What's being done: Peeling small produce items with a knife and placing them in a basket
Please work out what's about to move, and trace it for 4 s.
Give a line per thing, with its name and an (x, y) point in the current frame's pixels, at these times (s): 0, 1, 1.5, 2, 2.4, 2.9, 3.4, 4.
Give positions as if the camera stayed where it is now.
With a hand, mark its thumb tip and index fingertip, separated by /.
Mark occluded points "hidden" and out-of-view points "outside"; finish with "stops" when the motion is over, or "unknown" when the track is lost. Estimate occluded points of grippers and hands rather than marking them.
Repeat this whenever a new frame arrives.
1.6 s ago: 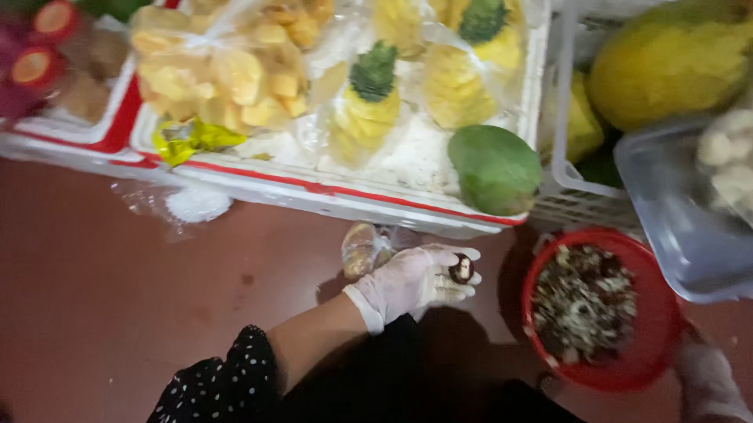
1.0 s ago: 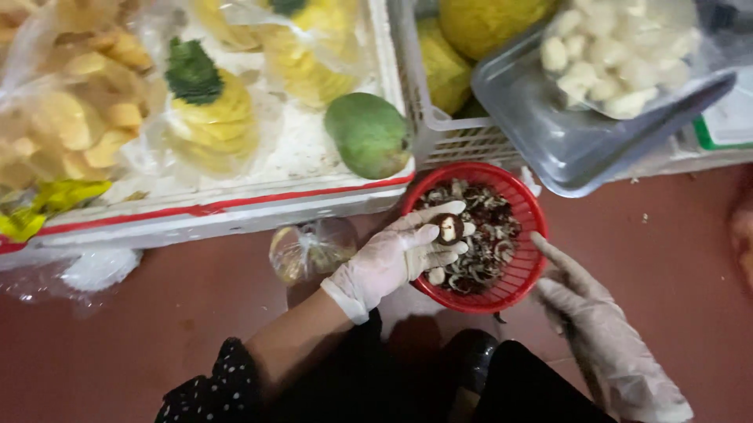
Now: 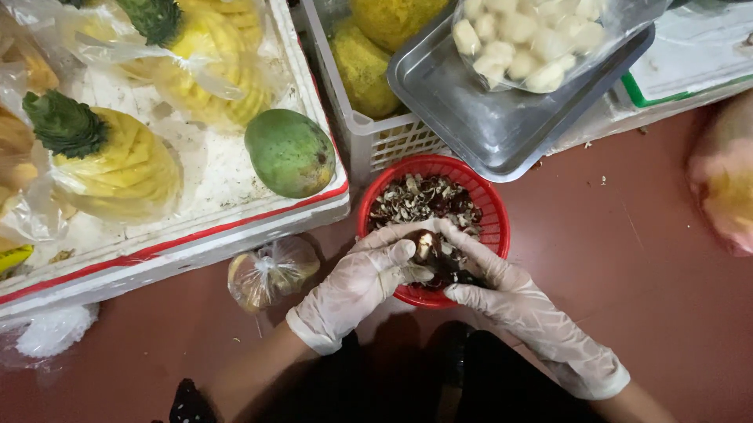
water chestnut: (422, 244) (430, 242) (430, 239) (431, 249) (433, 254) (435, 241) (432, 245) (438, 240)
dark-bladed knife: (466, 278) (488, 288) (475, 284) (470, 278) (471, 281) (471, 276) (504, 294) (470, 276)
left hand: (411, 247)/(434, 224) (421, 257)/(440, 217) (418, 241)/(436, 222) (415, 245)/(435, 235) (424, 243)/(436, 250) (427, 249)/(437, 224) (432, 254)/(446, 222) (434, 255)/(440, 220)
right hand: (446, 292)/(434, 228) (482, 271)/(453, 245) (459, 295)/(456, 220) (460, 296)/(447, 239) (462, 296)/(453, 252) (454, 291)/(452, 239) (481, 280)/(461, 226) (454, 291)/(452, 237)

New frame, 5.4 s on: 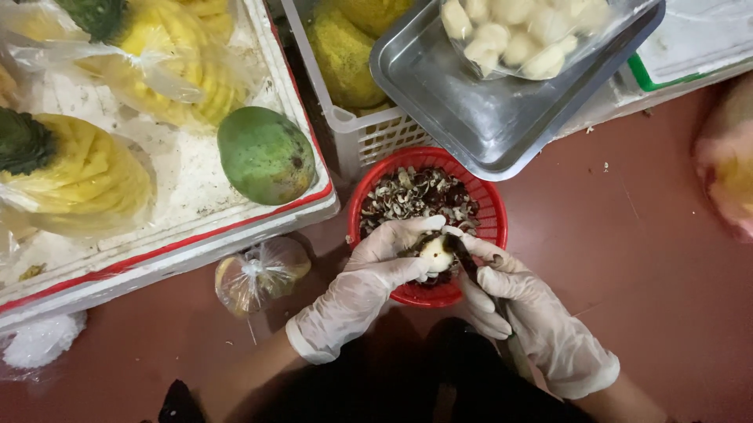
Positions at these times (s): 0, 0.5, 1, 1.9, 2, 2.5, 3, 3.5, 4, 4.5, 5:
dark-bladed knife: (489, 294) (474, 289) (485, 300) (467, 289) (467, 289) (503, 291) (467, 288) (474, 291) (495, 279) (463, 286) (464, 280)
left hand: (429, 261)/(436, 224) (426, 257)/(431, 222) (430, 260)/(437, 228) (420, 253)/(427, 219) (422, 253)/(428, 220) (423, 253)/(426, 213) (429, 251)/(431, 223) (426, 259)/(425, 213) (421, 261)/(429, 212) (426, 254)/(433, 225) (424, 253)/(433, 229)
right hand: (481, 275)/(457, 237) (468, 297)/(463, 224) (468, 285)/(454, 239) (454, 307)/(445, 241) (455, 306)/(446, 243) (490, 270)/(476, 209) (453, 297)/(445, 240) (470, 280)/(449, 246) (483, 257)/(462, 222) (450, 308)/(446, 237) (456, 298)/(443, 249)

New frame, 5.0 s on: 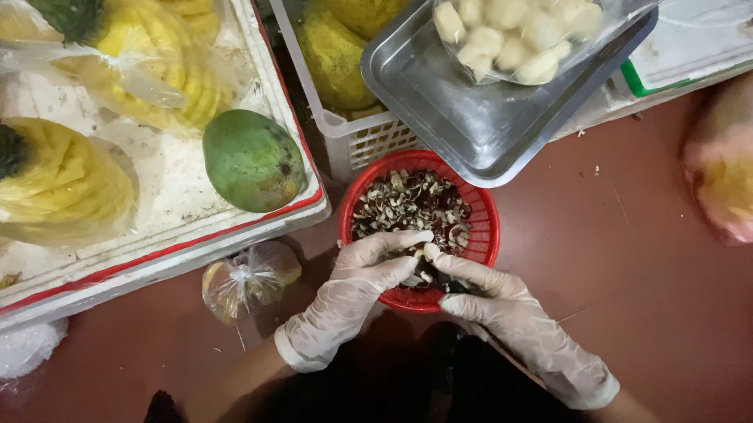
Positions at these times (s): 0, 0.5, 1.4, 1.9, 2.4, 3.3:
water chestnut: (420, 253) (413, 254) (419, 254) (419, 263) (436, 269) (435, 261)
dark-bladed knife: (455, 288) (494, 312) (459, 289) (460, 292) (492, 318) (458, 303)
left hand: (415, 262)/(424, 236) (414, 257)/(421, 226) (419, 256)/(432, 232) (419, 266)/(428, 245) (424, 274)/(433, 251) (421, 272)/(428, 243)
right hand: (447, 307)/(435, 257) (463, 309)/(464, 217) (452, 315)/(442, 256) (455, 316)/(440, 256) (480, 307)/(455, 263) (446, 321)/(442, 253)

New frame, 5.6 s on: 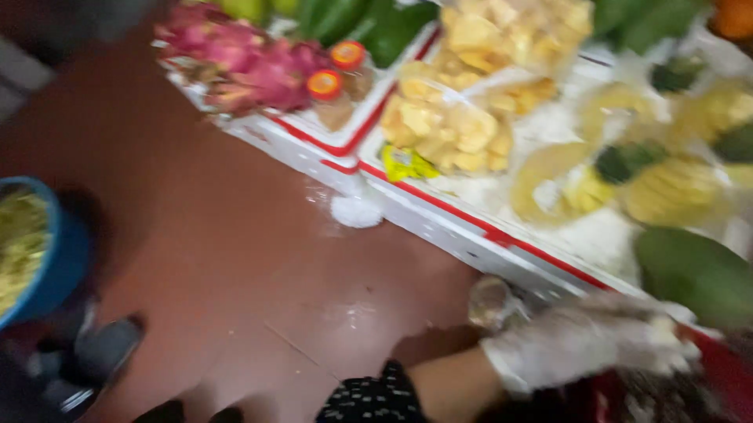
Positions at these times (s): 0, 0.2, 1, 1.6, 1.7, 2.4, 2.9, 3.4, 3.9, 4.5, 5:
water chestnut: (675, 341) (617, 292) (638, 316) (640, 322) (646, 322) (654, 322) (649, 329) (667, 323) (647, 327) (659, 328) (648, 331)
dark-bladed knife: hidden hidden (659, 366) (698, 398) (715, 395) (668, 382) (692, 396) (685, 387) (676, 377) stops
left hand: (652, 340)/(687, 325) (611, 308)/(635, 279) (641, 333)/(650, 297) (639, 339)/(656, 305) (635, 336)/(660, 304) (656, 335)/(676, 304) (646, 342)/(661, 304) (684, 334)/(694, 329) (643, 341)/(655, 305) (655, 332)/(673, 303) (646, 339)/(659, 308)

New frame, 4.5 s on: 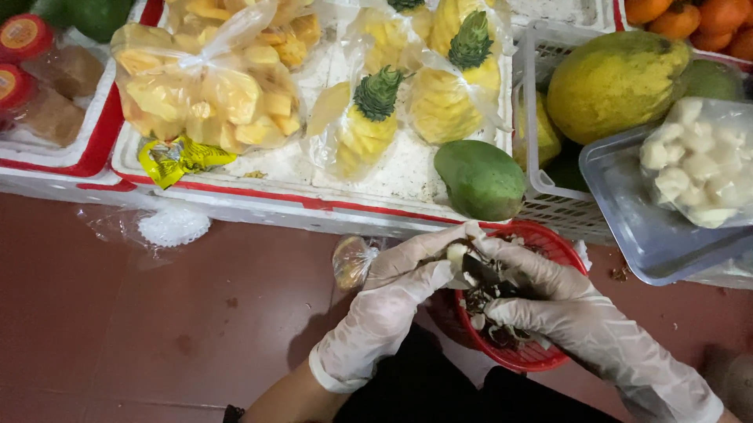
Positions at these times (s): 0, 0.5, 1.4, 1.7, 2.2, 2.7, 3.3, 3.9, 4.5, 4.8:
water chestnut: (460, 255) (458, 259) (472, 246) (495, 260) (504, 271) (506, 267) (516, 280) (528, 282) (532, 291) (543, 297)
dark-bladed knife: (502, 288) (504, 284) (547, 307) (527, 305) (532, 306) (557, 322) (567, 337) (559, 330) (569, 344) (584, 344)
left hand: (451, 263)/(471, 225) (455, 269)/(465, 232) (460, 251)/(477, 226) (483, 261)/(501, 242) (493, 269)/(505, 257) (499, 273)/(513, 245) (505, 279)/(518, 264) (533, 283)/(526, 221) (534, 303)/(533, 221) (544, 304)/(539, 224)
right hand: (493, 319)/(475, 244) (487, 310)/(471, 246) (539, 310)/(513, 253) (512, 329)/(505, 258) (523, 329)/(514, 278) (549, 336)/(528, 255) (554, 323)/(531, 284) (544, 345)/(534, 272) (562, 341)/(534, 295) (583, 337)/(541, 287)

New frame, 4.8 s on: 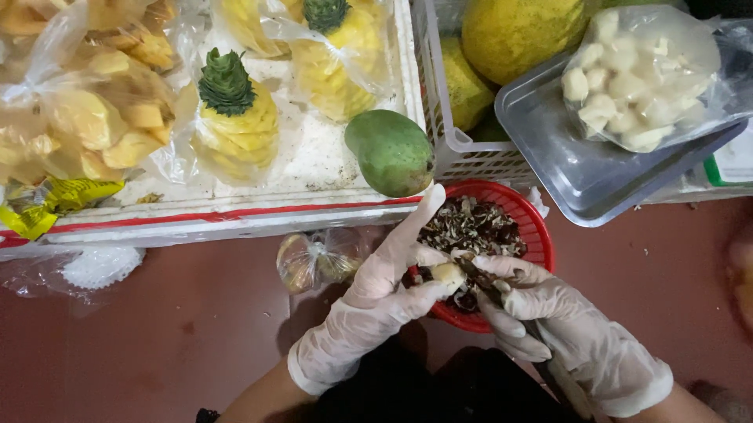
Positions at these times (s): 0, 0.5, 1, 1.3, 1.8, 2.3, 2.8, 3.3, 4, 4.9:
water chestnut: (447, 277) (436, 255) (447, 254) (449, 259) (452, 262) (458, 272) (459, 273) (461, 277) (458, 273) (461, 270)
dark-bladed knife: (511, 313) (497, 299) (482, 293) (491, 301) (495, 299) (492, 302) (530, 317) (499, 305) (497, 312) (560, 312)
left hand: (447, 285)/(436, 195) (436, 272)/(448, 236) (447, 270)/(453, 237) (442, 276)/(448, 244) (446, 268)/(450, 209) (456, 281)/(460, 214) (461, 283)/(441, 193) (464, 289)/(445, 192) (447, 293)/(452, 192) (460, 281)/(436, 191)
right hand: (507, 306)/(465, 258) (490, 326)/(479, 242) (474, 323)/(463, 248) (481, 310)/(464, 253) (485, 324)/(468, 240) (485, 327)/(470, 262) (514, 334)/(490, 249) (493, 338)/(479, 271) (485, 341)/(463, 271) (539, 291)/(516, 248)

